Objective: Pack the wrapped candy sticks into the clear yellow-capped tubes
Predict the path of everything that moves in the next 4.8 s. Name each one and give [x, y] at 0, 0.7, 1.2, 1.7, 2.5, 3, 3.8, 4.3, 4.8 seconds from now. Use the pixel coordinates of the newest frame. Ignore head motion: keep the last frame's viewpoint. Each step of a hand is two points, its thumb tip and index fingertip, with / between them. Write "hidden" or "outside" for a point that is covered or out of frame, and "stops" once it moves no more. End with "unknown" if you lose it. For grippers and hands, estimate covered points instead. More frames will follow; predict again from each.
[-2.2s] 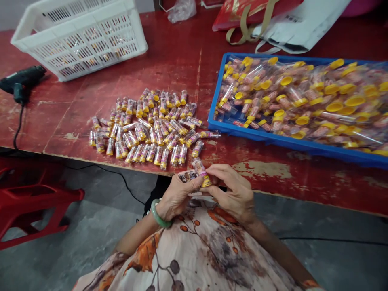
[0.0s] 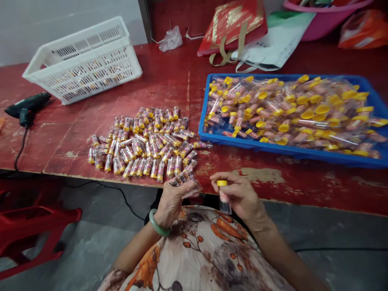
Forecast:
bunch of printed plastic sleeves: [184, 183] [178, 181] [181, 187] [178, 185] [182, 188] [181, 186] [183, 190] [179, 185] [176, 186]
clear yellow-capped candy tube: [224, 196] [216, 199] [212, 194] [202, 193] [193, 185] [193, 183] [209, 167] [199, 154] [199, 154]
left hand: [196, 182]/[193, 179] [188, 178]/[187, 172] [188, 175]/[188, 174] [187, 177]/[187, 175] [198, 189]/[194, 183] [200, 189]/[196, 185] [191, 179]/[195, 184] [184, 178]/[187, 177] [181, 179]/[184, 178]
right hand: [222, 186]/[214, 181] [214, 190]/[209, 185] [214, 199]/[218, 192] [202, 203]/[211, 195] [205, 194]/[202, 192] [205, 191]/[203, 196] [210, 173]/[209, 166] [209, 157]/[201, 150] [209, 150]/[208, 150]

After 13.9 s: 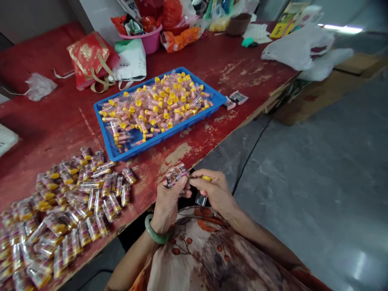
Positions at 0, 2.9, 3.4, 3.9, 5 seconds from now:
bunch of printed plastic sleeves: [176, 175] hidden hidden [205, 166] [173, 176]
clear yellow-capped candy tube: [204, 190] hidden hidden [232, 191] [196, 183]

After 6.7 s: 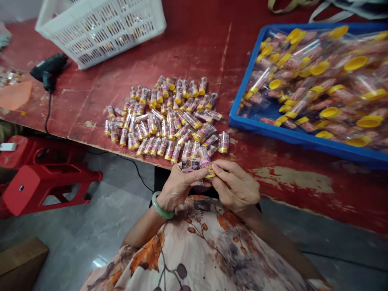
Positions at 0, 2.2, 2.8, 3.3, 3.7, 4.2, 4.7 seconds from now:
bunch of printed plastic sleeves: [191, 166] [148, 95] [206, 143] [213, 141] [210, 148] [205, 148] [218, 158]
clear yellow-capped candy tube: hidden hidden hidden [302, 120] [259, 132] [289, 155] [237, 177]
left hand: [209, 170]/[207, 165] [167, 91]/[166, 97] [216, 139]/[214, 140] [230, 149]/[221, 140] [230, 158]/[221, 145] [226, 155]/[220, 146] [235, 159]/[230, 157]
right hand: [215, 176]/[209, 166] [312, 101]/[298, 105] [280, 114]/[277, 109] [295, 121]/[310, 93] [264, 127]/[272, 117] [269, 150]/[272, 141] [230, 166]/[228, 165]

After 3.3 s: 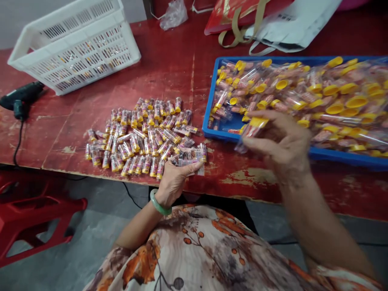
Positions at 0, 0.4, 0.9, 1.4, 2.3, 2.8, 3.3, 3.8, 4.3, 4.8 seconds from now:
bunch of printed plastic sleeves: [189, 157] [188, 163] [184, 163] [197, 171] [201, 174] [204, 173] [210, 174] [210, 181] [199, 183] [157, 166]
clear yellow-capped candy tube: [250, 133] [221, 146] [244, 164] [216, 186] [234, 193] [227, 189] [224, 185] [226, 181] [215, 178] [172, 156]
left hand: [203, 162]/[196, 154] [205, 171]/[197, 159] [201, 168]/[196, 160] [210, 171]/[207, 169] [211, 168]/[207, 168] [218, 173]/[211, 169] [232, 189]/[223, 180] [231, 195]/[226, 184] [219, 192]/[214, 184] [170, 159]/[170, 166]
right hand: [246, 134]/[250, 113] [223, 143]/[228, 134] [230, 161]/[231, 153] [209, 177]/[207, 176] [229, 198]/[240, 197] [222, 195]/[233, 194] [223, 197]/[232, 191] [226, 193]/[233, 182] [221, 194]/[216, 188] [178, 167]/[173, 161]

